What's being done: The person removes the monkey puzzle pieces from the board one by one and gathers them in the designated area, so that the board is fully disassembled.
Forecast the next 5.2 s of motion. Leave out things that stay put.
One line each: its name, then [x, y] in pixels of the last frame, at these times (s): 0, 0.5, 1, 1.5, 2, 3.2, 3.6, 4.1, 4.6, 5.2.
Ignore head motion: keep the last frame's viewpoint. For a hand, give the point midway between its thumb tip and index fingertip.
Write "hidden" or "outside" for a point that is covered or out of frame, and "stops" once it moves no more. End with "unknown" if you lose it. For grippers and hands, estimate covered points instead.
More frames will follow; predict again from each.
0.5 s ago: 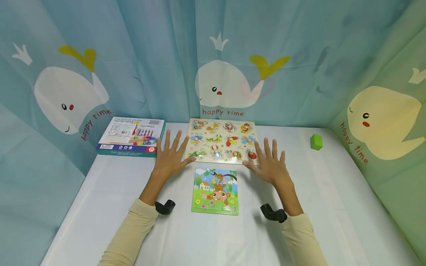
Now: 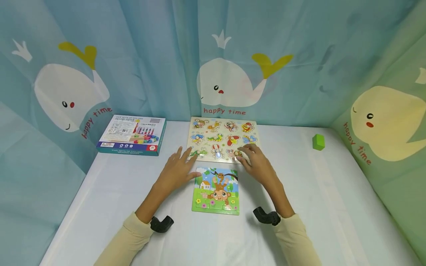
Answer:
puzzle piece with cloud and leaves: [204, 174] [204, 174] [204, 174] [204, 174] [204, 174] [201, 174] [203, 174] [204, 172] [218, 162] [248, 173]
left hand: [208, 165] [233, 201] [235, 200] stops
right hand: [245, 154] [221, 169] [216, 170] [211, 171] [210, 171] [207, 169] [210, 171] [213, 168] [229, 158] [259, 169]

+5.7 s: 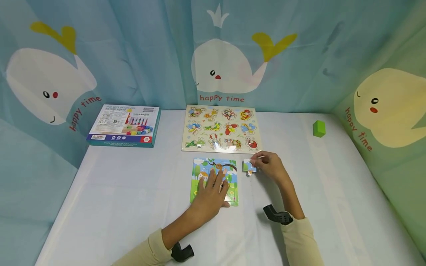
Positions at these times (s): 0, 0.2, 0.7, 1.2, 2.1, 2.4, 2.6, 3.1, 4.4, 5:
right hand: [259, 162] [258, 163] [259, 163] [260, 163] [260, 163] [261, 158] [251, 153] [216, 162] [212, 164] [212, 165]

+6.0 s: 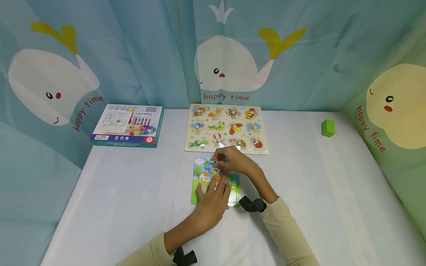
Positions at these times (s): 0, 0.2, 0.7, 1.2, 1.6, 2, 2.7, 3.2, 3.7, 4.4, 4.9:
puzzle piece with monkey tail on branch: [215, 164] [216, 163] [224, 151] [260, 156] [276, 169] [274, 171] stops
right hand: [222, 165] [222, 161] [234, 147] [272, 152] [288, 165] [285, 167] [285, 168] [285, 168] [286, 169] [286, 168] [286, 164]

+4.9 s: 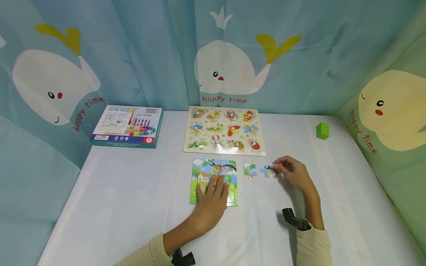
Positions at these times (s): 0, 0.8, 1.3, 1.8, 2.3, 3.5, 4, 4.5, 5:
puzzle piece with branch and sky: [230, 166] [230, 166] [230, 166] [228, 167] [228, 167] [229, 166] [229, 165] [239, 163] [269, 157]
right hand: [283, 165] [231, 170] [230, 171] [229, 172] [230, 173] [233, 165] [237, 162] [249, 157] [280, 153]

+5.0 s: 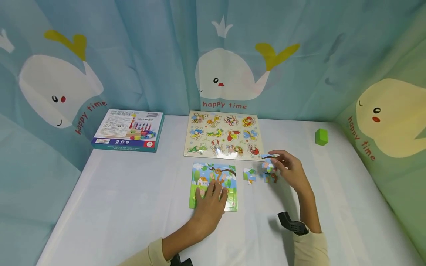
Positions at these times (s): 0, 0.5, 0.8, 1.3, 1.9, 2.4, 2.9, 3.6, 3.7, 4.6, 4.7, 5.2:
puzzle piece with branch and sky: [268, 162] [290, 174] [290, 177] stops
right hand: [279, 157] [303, 169] [303, 173] [302, 174] [302, 175] [301, 174] [301, 174] [270, 163] [256, 165] [212, 176] stops

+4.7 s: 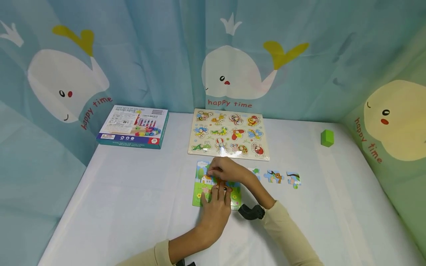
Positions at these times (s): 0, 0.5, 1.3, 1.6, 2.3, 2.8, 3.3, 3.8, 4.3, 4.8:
puzzle piece with house and grass: [204, 180] [204, 180] [204, 180] [204, 180] [205, 179] [205, 179] [212, 173] [244, 175] [254, 191] [254, 194]
right hand: [217, 175] [215, 176] [215, 175] [214, 176] [216, 177] [217, 178] [223, 168] [254, 170] [267, 186] [268, 190]

